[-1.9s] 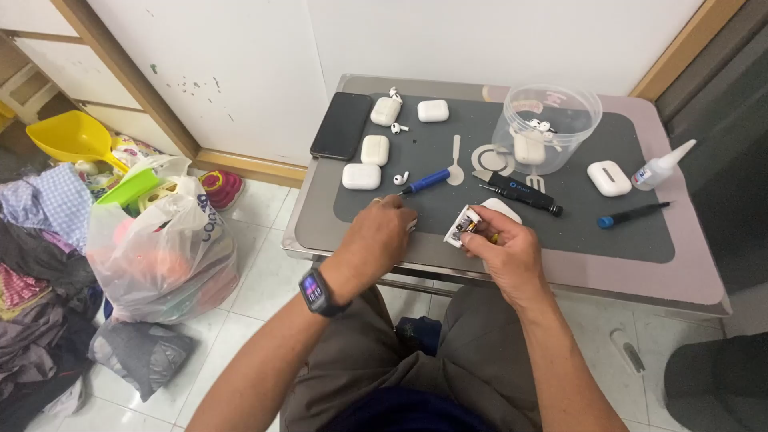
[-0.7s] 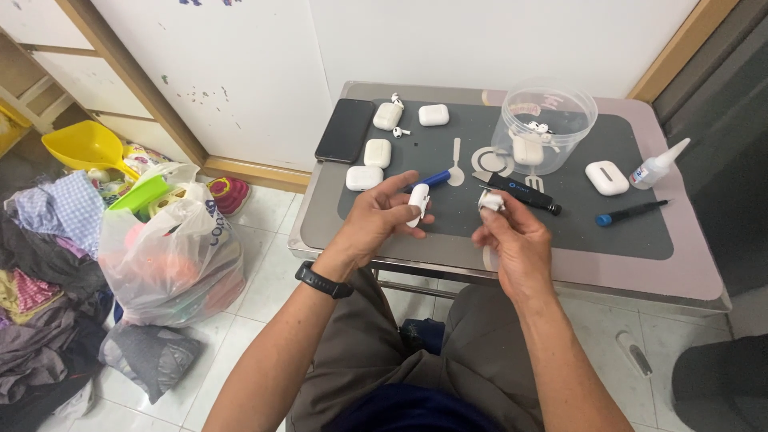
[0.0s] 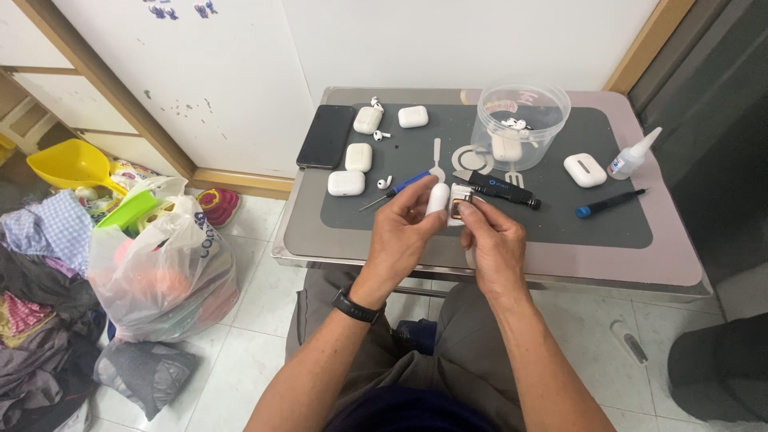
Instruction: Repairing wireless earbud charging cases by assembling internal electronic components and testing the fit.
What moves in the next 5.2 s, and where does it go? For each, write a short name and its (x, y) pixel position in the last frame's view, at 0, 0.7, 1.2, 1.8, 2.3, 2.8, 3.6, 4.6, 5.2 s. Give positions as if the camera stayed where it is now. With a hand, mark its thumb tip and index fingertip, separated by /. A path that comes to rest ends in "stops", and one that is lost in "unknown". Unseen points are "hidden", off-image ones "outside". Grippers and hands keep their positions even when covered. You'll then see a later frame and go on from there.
white charging case lid: (438, 200) (435, 205) (435, 207) (439, 210) (438, 217) (431, 217) (427, 220) (434, 217) (430, 213)
charging case inner electronics assembly: (460, 204) (455, 210) (454, 211) (459, 215) (457, 221) (452, 220) stops
left hand: (447, 215)/(437, 178) (442, 214)/(438, 207) (444, 211)/(437, 210) (444, 211)/(441, 211) (440, 215)/(440, 216) (436, 213)/(435, 215) stops
right hand: (462, 206)/(464, 198) (458, 210)/(457, 206) (455, 216)/(457, 210) (458, 217)/(460, 210) (457, 218)/(458, 214) (450, 221)/(454, 217) (449, 223)/(452, 211) (452, 221)/(449, 203) (451, 217)/(451, 203)

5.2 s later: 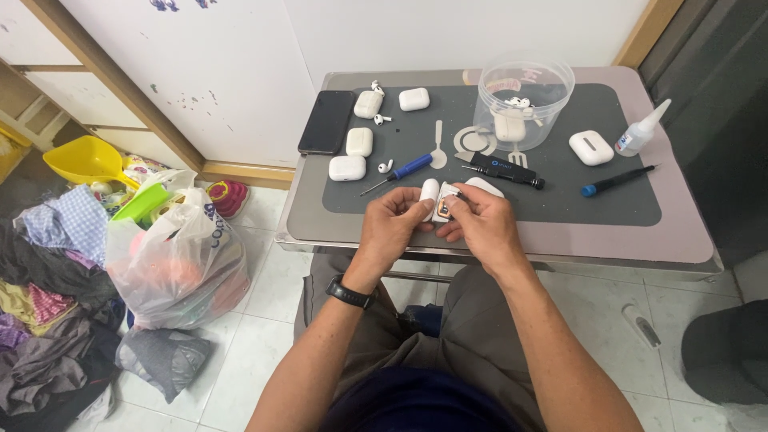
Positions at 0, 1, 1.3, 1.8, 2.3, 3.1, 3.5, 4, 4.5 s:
white charging case lid: (428, 196) (430, 199) (428, 200) (430, 200) (431, 204) (385, 196) (373, 193) (400, 199) (395, 194)
charging case inner electronics assembly: (446, 202) (447, 207) (445, 208) (445, 208) (442, 213) (398, 203) (385, 199) (415, 200) (409, 198)
white charging case outer shell: (485, 187) (485, 187) (485, 187) (485, 187) (485, 187) (485, 187) (478, 196) (455, 220) (452, 220)
left hand: (435, 204)/(430, 197) (432, 211)/(422, 184) (432, 213)/(424, 189) (427, 210)/(421, 186) (427, 214)/(426, 193) (394, 206)/(386, 181) (380, 202)/(372, 178) (413, 214)/(403, 180) (408, 206)/(398, 178)
right hand: (449, 199)/(450, 185) (450, 203)/(449, 191) (446, 205)/(448, 193) (448, 205)/(448, 192) (445, 206)/(443, 193) (521, 204)/(525, 186) (482, 219)/(485, 176) (476, 213)/(469, 198) (431, 240)/(458, 203)

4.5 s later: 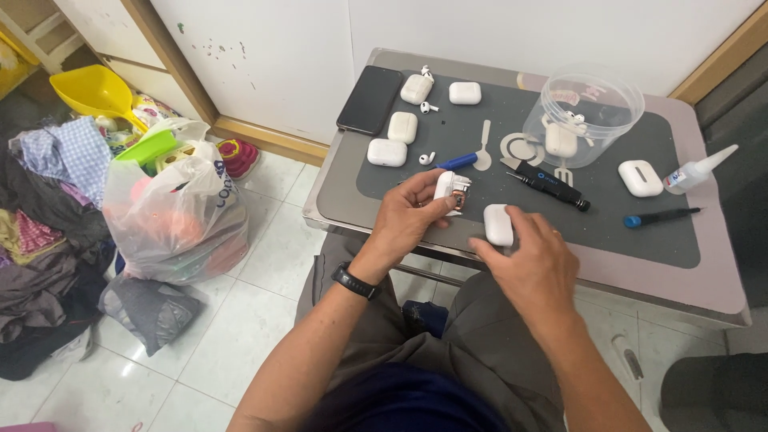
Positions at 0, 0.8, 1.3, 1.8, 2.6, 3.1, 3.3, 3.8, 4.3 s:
white charging case lid: (444, 187) (449, 193) (449, 191) (454, 190) (483, 187) (488, 188) (490, 188) stops
charging case inner electronics assembly: (458, 194) (464, 201) (462, 200) (468, 197) (498, 195) (500, 196) (504, 196) stops
white charging case outer shell: (498, 224) (510, 220) (531, 201) (525, 200) (519, 198) (515, 200) stops
left hand: (458, 203)/(449, 171) (461, 210)/(456, 178) (463, 207)/(455, 178) (467, 203)/(459, 177) (500, 203)/(483, 171) (505, 207)/(489, 171) (505, 208)/(491, 169) stops
right hand: (473, 242)/(507, 209) (513, 230)/(507, 207) (534, 203)/(539, 192) (533, 212)/(524, 195) (523, 208)/(522, 195) (517, 210)/(520, 196) (518, 211)/(518, 197) (516, 211)/(516, 196) (510, 212)/(512, 196)

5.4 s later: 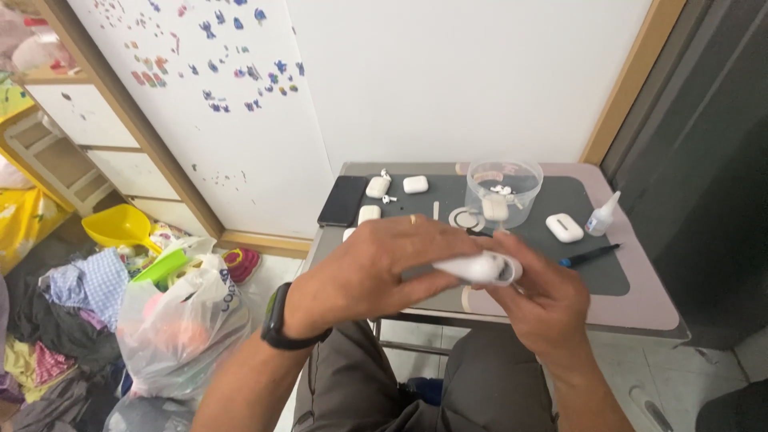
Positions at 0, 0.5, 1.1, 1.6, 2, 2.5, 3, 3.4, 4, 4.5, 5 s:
white charging case lid: (470, 266) (487, 274) (502, 251) (492, 249) (485, 252) (473, 257) (472, 274) (458, 285) (452, 302) (468, 311) (461, 302)
white charging case outer shell: (508, 274) (515, 283) (501, 272) (490, 270) (484, 273) (475, 277) (462, 297) (458, 308) (452, 325) (465, 336) (464, 315)
left hand: (463, 285)/(479, 251) (474, 289)/(488, 255) (494, 319)/(496, 234) (473, 290)/(487, 234) (472, 296)/(479, 234) (464, 289)/(460, 247) (476, 313)/(470, 258) (449, 328)/(454, 273) (443, 334)/(426, 300) (448, 339)/(431, 313) (453, 339)/(466, 288)
right hand: (479, 284)/(504, 237) (484, 294)/(501, 253) (490, 290)/(493, 248) (480, 287)/(479, 264) (475, 293)/(472, 252) (480, 301)/(492, 237) (484, 292)/(448, 314) (463, 330)/(474, 264) (471, 339)/(468, 286) (475, 346)/(482, 317) (468, 329)/(473, 277)

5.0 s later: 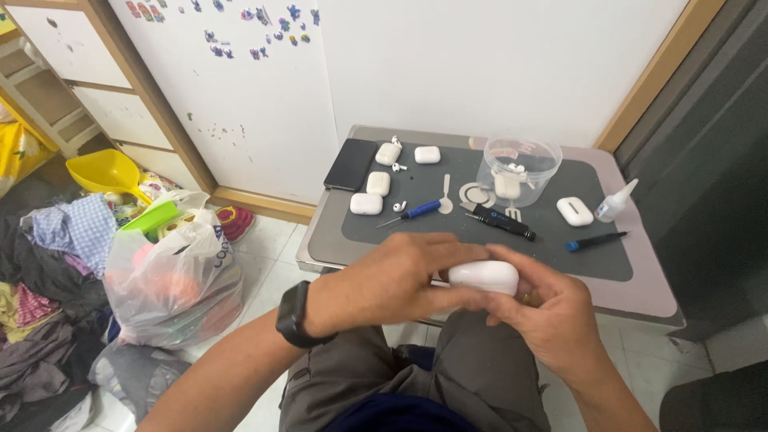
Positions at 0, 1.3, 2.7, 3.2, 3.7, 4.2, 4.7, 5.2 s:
white charging case lid: (484, 272) (455, 313) (478, 316) (478, 318) (454, 305) (458, 300) (468, 287) (463, 285)
white charging case outer shell: (486, 286) (477, 301) (496, 301) (498, 304) (473, 310) (475, 307) (480, 300) (477, 306)
left hand: (481, 307)/(495, 258) (465, 321)/(451, 283) (481, 315)/(483, 287) (483, 324)/(487, 289) (471, 290)/(469, 259) (479, 299)/(478, 277) (462, 297)/(469, 273) (450, 280)/(460, 269)
right hand: (485, 300)/(493, 250) (489, 301)/(472, 271) (497, 318)/(496, 270) (504, 314)/(486, 283) (484, 315)/(477, 264) (470, 326)/(479, 276) (476, 311)/(492, 277) (476, 319)/(487, 277)

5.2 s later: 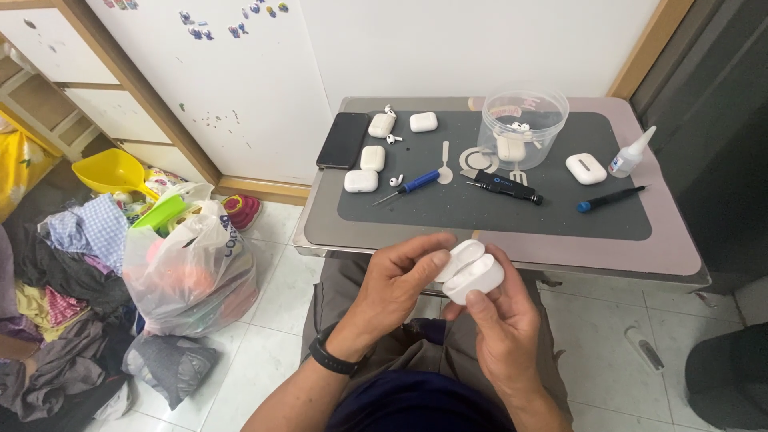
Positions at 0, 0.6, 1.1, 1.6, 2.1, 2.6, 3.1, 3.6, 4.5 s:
white charging case lid: (460, 258) (461, 268) (450, 251) (434, 204) (433, 190) (432, 191) (432, 191) (443, 197) (426, 195)
white charging case outer shell: (475, 280) (471, 282) (455, 264) (440, 212) (437, 199) (433, 202) (433, 202) (445, 201) (439, 201)
black pry tool with blue logo: (504, 185) (504, 185) (504, 185) (504, 185) (476, 174) (582, 220) (637, 234) (484, 212) (471, 204)
black precision screwdriver: (510, 193) (510, 193) (510, 193) (510, 193) (510, 193) (468, 224) (466, 137) stops
left hand: (442, 256)/(454, 242) (454, 283)/(459, 253) (449, 277)/(457, 231) (438, 203)/(435, 188) (424, 187)/(425, 177) (497, 225)/(496, 221) (475, 193)/(481, 182) (443, 204)/(444, 193) (440, 206)/(426, 194)
right hand: (473, 293)/(486, 248) (476, 288)/(480, 256) (474, 251)/(471, 239) (494, 181)/(490, 166) (511, 177)/(476, 166) (555, 204)/(561, 195) (603, 217)/(599, 239) (456, 215)/(457, 218) (458, 196)/(464, 202)

